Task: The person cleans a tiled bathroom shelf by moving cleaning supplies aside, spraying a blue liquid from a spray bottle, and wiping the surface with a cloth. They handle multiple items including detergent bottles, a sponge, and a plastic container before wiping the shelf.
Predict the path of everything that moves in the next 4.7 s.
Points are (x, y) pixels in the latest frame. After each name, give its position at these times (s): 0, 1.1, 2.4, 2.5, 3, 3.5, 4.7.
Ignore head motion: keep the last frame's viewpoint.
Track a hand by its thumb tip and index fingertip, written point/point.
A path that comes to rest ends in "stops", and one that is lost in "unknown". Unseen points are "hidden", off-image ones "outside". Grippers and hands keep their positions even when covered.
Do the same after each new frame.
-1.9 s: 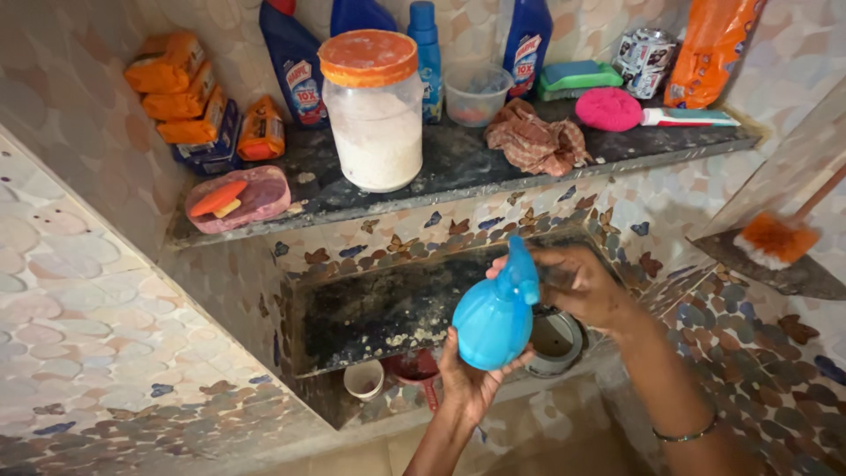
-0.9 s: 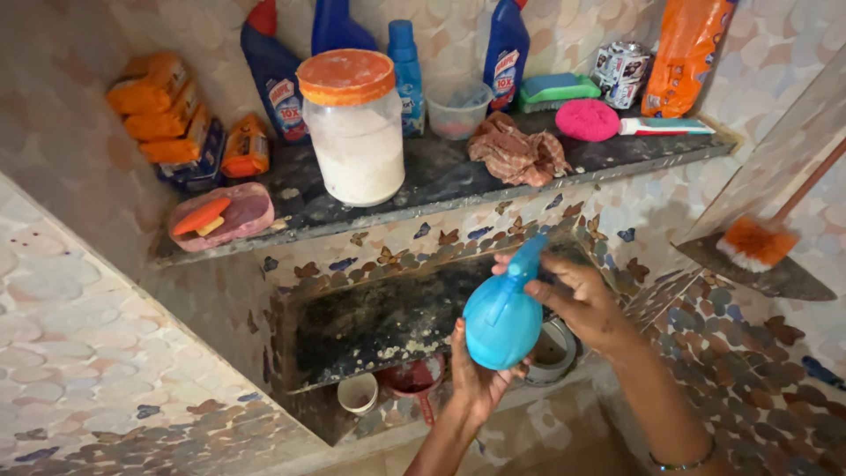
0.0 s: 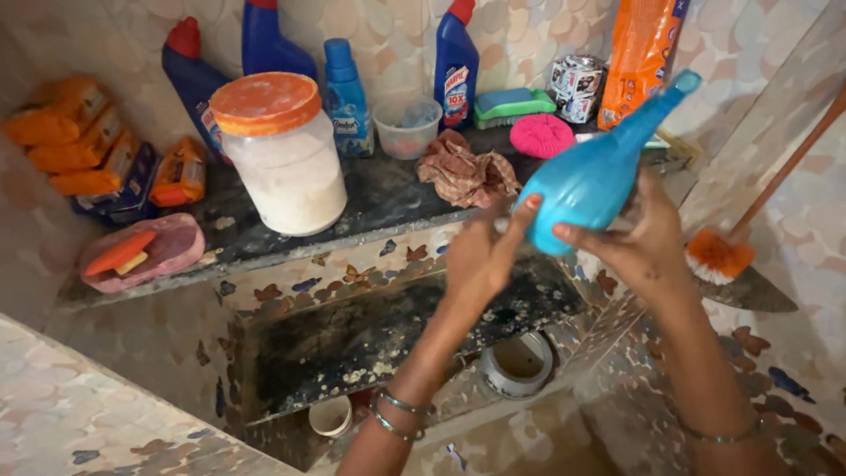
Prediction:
blue spray bottle: (588, 181) (521, 143) stops
red checked cloth: (465, 173) (469, 244) (355, 400) (353, 392) (321, 352) (351, 343) (291, 333)
left hand: (524, 206)/(511, 210) (423, 260)/(422, 248) (300, 410)/(304, 405) (301, 399)/(302, 392) (323, 390)/(312, 363) (340, 357)/(326, 333) (277, 348)/(269, 339)
right hand: (563, 231)/(610, 156) (520, 239)/(542, 194) (373, 371)/(367, 367) (369, 363)/(365, 359) (349, 380)/(333, 355) (370, 363)/(350, 347) (286, 341)/(275, 331)

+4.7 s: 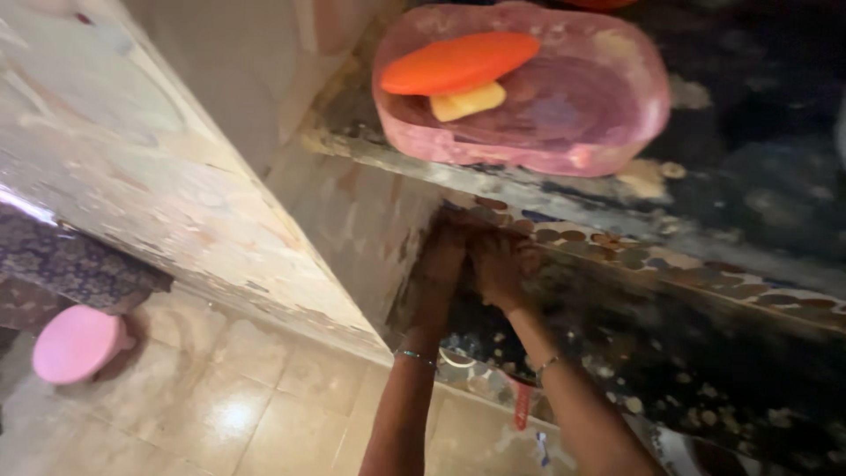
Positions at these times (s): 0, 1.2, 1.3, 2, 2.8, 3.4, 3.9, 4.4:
red checked cloth: (478, 247) (620, 363) (665, 367) (571, 321) (556, 272) (760, 331) outside outside
left hand: (458, 256)/(453, 240) (610, 381)/(619, 363) (660, 391)/(668, 368) (542, 339)/(544, 312) (535, 270)/(536, 246) (726, 338)/(736, 311) outside outside
right hand: (477, 261)/(470, 241) (635, 420)/(629, 398) (686, 436)/(684, 412) (582, 377)/(571, 344) (569, 297)/(563, 268) (793, 362)/(788, 330) outside outside

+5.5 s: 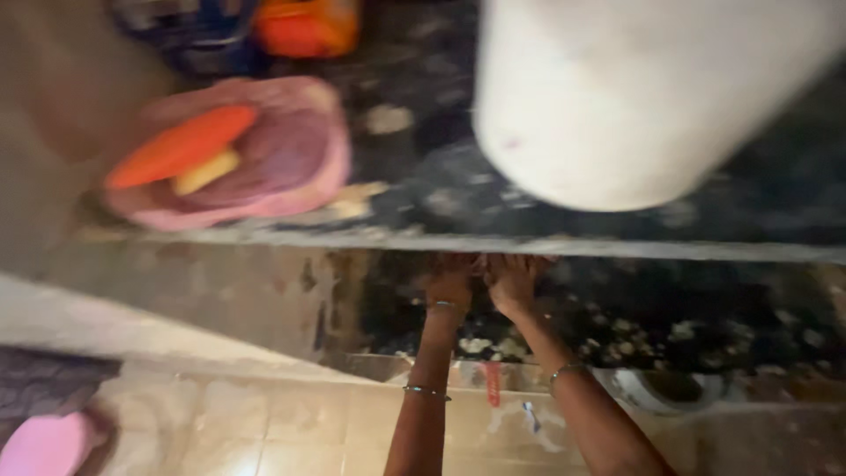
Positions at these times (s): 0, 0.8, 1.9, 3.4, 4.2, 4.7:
red checked cloth: (482, 264) (385, 252) (719, 303) (512, 290) (390, 251) (427, 215)
left hand: (467, 272)/(468, 246) (373, 296)/(360, 267) (682, 339)/(683, 311) (501, 340)/(495, 306) (389, 275)/(377, 245) (428, 248)/(413, 225)
right hand: (489, 270)/(491, 252) (384, 273)/(371, 258) (732, 348)/(724, 316) (522, 328)/(515, 299) (393, 268)/(383, 244) (433, 246)/(421, 218)

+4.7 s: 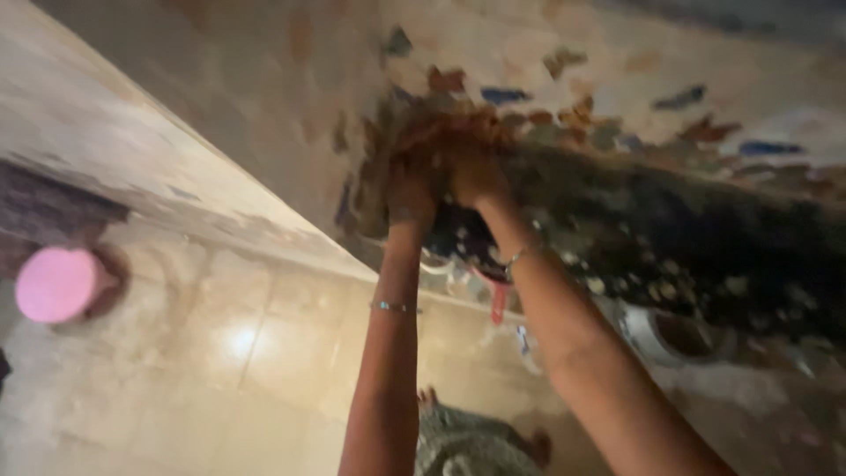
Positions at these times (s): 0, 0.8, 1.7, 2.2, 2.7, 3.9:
red checked cloth: (447, 135) (688, 214) (644, 166) (812, 204) (839, 304) outside
left hand: (443, 170)/(431, 143) (641, 252)/(666, 216) (606, 212)/(624, 181) (769, 251)/(791, 219) (784, 320)/(807, 308) outside
right hand: (448, 172)/(439, 139) (675, 249)/(683, 211) (657, 207)/(643, 176) (824, 238)/(828, 201) outside/(840, 304) outside

